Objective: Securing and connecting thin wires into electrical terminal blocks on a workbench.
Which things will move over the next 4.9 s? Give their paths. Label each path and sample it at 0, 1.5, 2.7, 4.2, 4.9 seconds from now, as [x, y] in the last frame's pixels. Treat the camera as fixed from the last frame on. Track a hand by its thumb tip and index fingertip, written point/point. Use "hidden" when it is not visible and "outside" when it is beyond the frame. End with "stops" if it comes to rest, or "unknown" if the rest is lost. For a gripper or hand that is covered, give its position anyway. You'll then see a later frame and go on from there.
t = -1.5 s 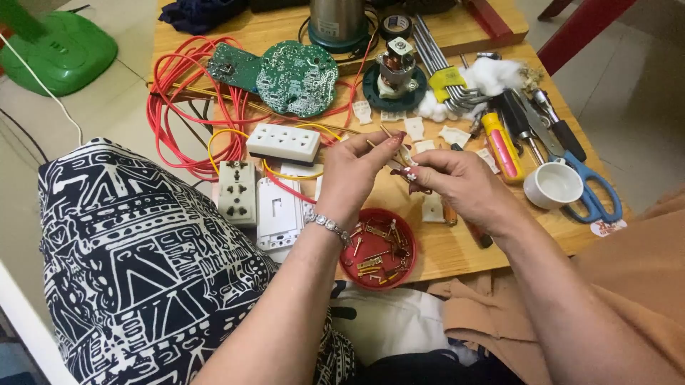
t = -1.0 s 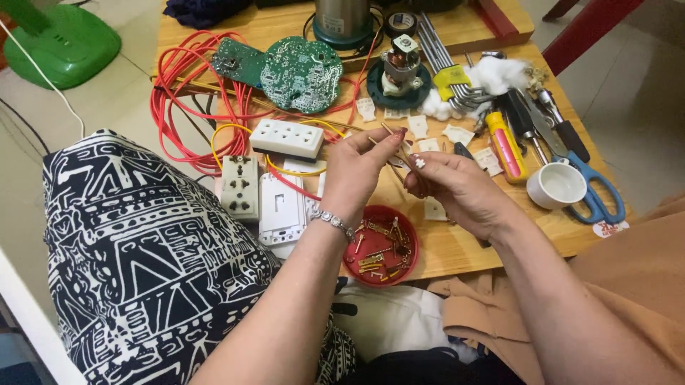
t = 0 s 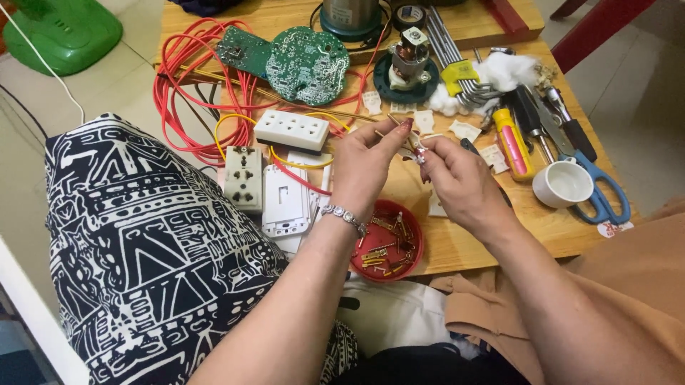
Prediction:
white plug housing with brass pins: [412, 144] [414, 135] [399, 137] [432, 139] [429, 142]
thin brown two-core wire: [411, 157] [418, 163] [406, 168] [427, 164] hidden
left hand: [406, 130]/[398, 124] [410, 128]/[408, 126] [426, 134]/[411, 118] [434, 140]/[429, 121] [436, 142]/[429, 123]
right hand: [430, 153]/[415, 154] [420, 138]/[414, 153] [398, 145]/[387, 152] [435, 140]/[420, 137] [423, 148]/[409, 145]

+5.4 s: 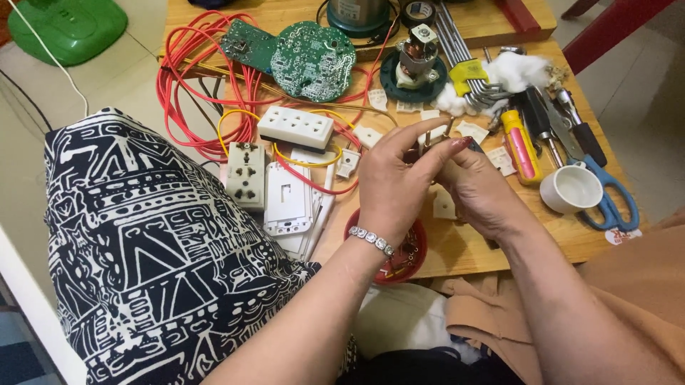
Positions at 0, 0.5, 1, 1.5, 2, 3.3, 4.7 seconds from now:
white plug housing with brass pins: [432, 145] [434, 140] [442, 139] [444, 142] [428, 142] [390, 151] [400, 151]
thin brown two-core wire: hidden hidden [427, 155] [434, 155] [431, 165] [399, 163] [403, 163]
left hand: [461, 145]/[447, 121] [446, 141]/[444, 130] [455, 144]/[454, 128] [454, 151]/[459, 129] [429, 153]/[438, 131] [390, 126]/[395, 129] [396, 130]/[402, 136]
right hand: [431, 156]/[418, 149] [427, 162]/[417, 156] [432, 161]/[420, 155] [442, 169]/[432, 156] [451, 132]/[417, 129] [403, 174]/[401, 162] [408, 162]/[408, 180]

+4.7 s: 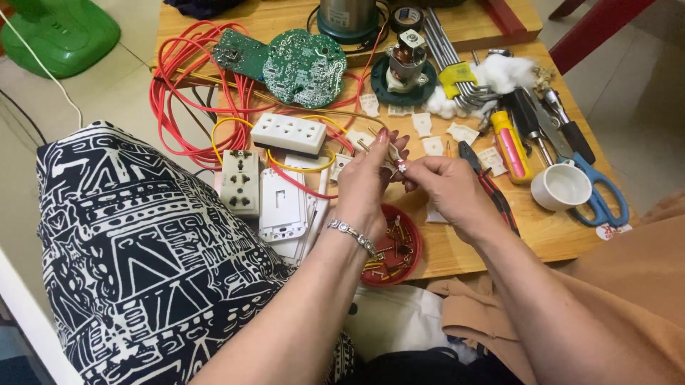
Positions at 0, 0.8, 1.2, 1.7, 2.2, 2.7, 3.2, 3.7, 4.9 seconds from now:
white plug housing with brass pins: [390, 153] [396, 160] [401, 161] [407, 157] [403, 151] [406, 146] [409, 150] [405, 156] [393, 156]
thin brown two-core wire: [394, 165] [400, 169] [400, 172] [406, 169] [406, 164] [408, 160] [408, 164] [404, 169] [396, 167]
left hand: [385, 132]/[392, 138] [392, 135]/[398, 142] [398, 137]/[400, 144] [408, 140]/[402, 143] [395, 132]/[400, 148] [392, 133]/[395, 147] [410, 134]/[402, 140] [406, 140]/[400, 144] [393, 131]/[391, 131]
right hand: [398, 164]/[399, 182] [404, 168]/[399, 173] [400, 163]/[399, 174] [404, 164]/[405, 177] [408, 160]/[409, 172] [407, 153]/[409, 169] [405, 154]/[406, 170] [400, 164]/[401, 176] [397, 168]/[396, 175]

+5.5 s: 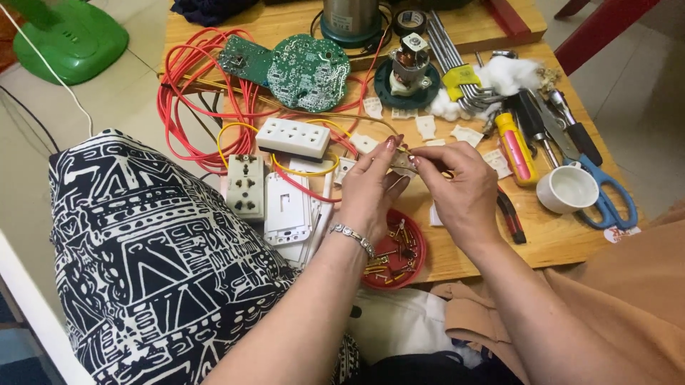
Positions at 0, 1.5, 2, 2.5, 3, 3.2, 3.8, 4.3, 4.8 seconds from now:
white plug housing with brass pins: [400, 159] [395, 156] [396, 155] [400, 154] [399, 154] [399, 155] [400, 153] [403, 157] [416, 141]
thin brown two-core wire: [410, 167] [409, 166] [405, 168] [408, 163] [409, 162] [409, 163] [410, 162] [411, 168] [423, 179]
left hand: [395, 139]/[395, 141] [387, 134]/[383, 136] [387, 134]/[383, 132] [395, 133]/[391, 132] [392, 132]/[388, 134] [394, 132]/[385, 135] [394, 135]/[384, 138] [406, 137]/[396, 136] [400, 133]/[405, 142]
right hand: [418, 161]/[414, 150] [407, 168]/[418, 151] [399, 178]/[408, 158] [408, 165]/[411, 158] [412, 161]/[409, 156] [413, 163]/[410, 157] [418, 160]/[409, 159] [411, 163]/[406, 166] [425, 148]/[420, 154]

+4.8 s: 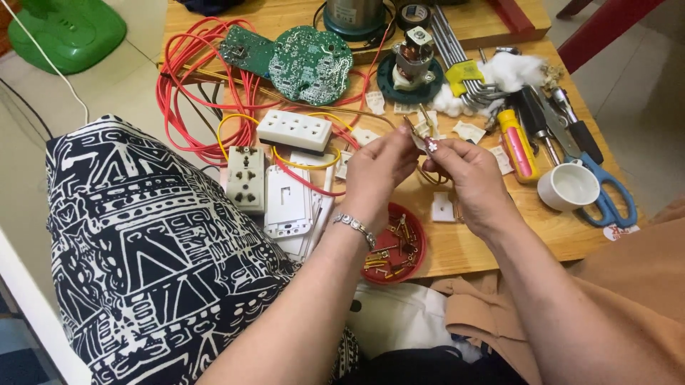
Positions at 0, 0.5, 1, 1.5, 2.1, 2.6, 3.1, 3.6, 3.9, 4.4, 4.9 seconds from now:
white plug housing with brass pins: [422, 136] [419, 139] [421, 133] [412, 142] [435, 143] [434, 144] [431, 151] [431, 153] [431, 153] [424, 155] [431, 154]
thin brown two-core wire: [427, 174] [425, 178] [424, 177] [415, 174] [427, 179] [425, 181] [424, 187] [424, 187] [426, 189] [430, 186] [425, 188]
left hand: [406, 126]/[409, 137] [414, 133]/[408, 129] [422, 136]/[411, 125] [402, 131]/[407, 126] [434, 154]/[434, 144] [435, 154]/[432, 144] [426, 150]/[419, 145] [432, 153]/[429, 148] [434, 154]/[429, 148] [424, 141]/[416, 141] [435, 151]/[425, 144]
right hand: [430, 143]/[425, 149] [421, 148]/[416, 157] [425, 147]/[419, 152] [450, 131]/[445, 125] [446, 131]/[443, 117] [446, 132]/[441, 122] [449, 125]/[443, 117] [447, 130]/[445, 110] [447, 132]/[446, 118] [452, 139]/[454, 124] [448, 141]/[455, 128]

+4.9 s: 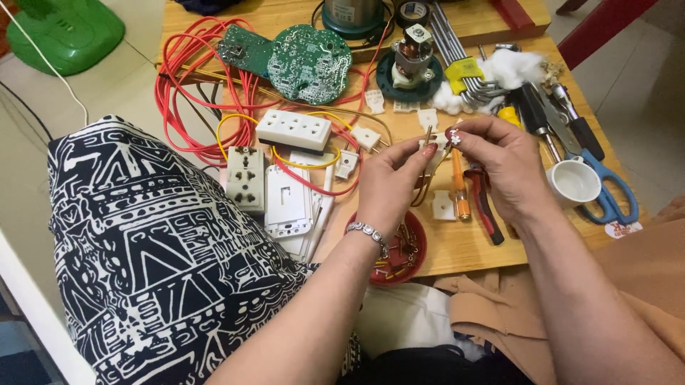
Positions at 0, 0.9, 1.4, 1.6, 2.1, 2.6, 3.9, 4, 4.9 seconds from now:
left hand: [436, 150]/[425, 144] [442, 165]/[438, 148] [435, 160]/[435, 147] [433, 159]/[435, 147] [432, 161]/[432, 149] [433, 165]/[431, 156] [440, 168]/[438, 152] [440, 168]/[438, 154] [444, 175]/[441, 156]
right hand: [448, 140]/[455, 128] [445, 142]/[451, 132] [444, 143]/[448, 132] [440, 143]/[446, 133] [439, 145]/[445, 134] [437, 148]/[442, 136] [443, 148]/[448, 136] stops

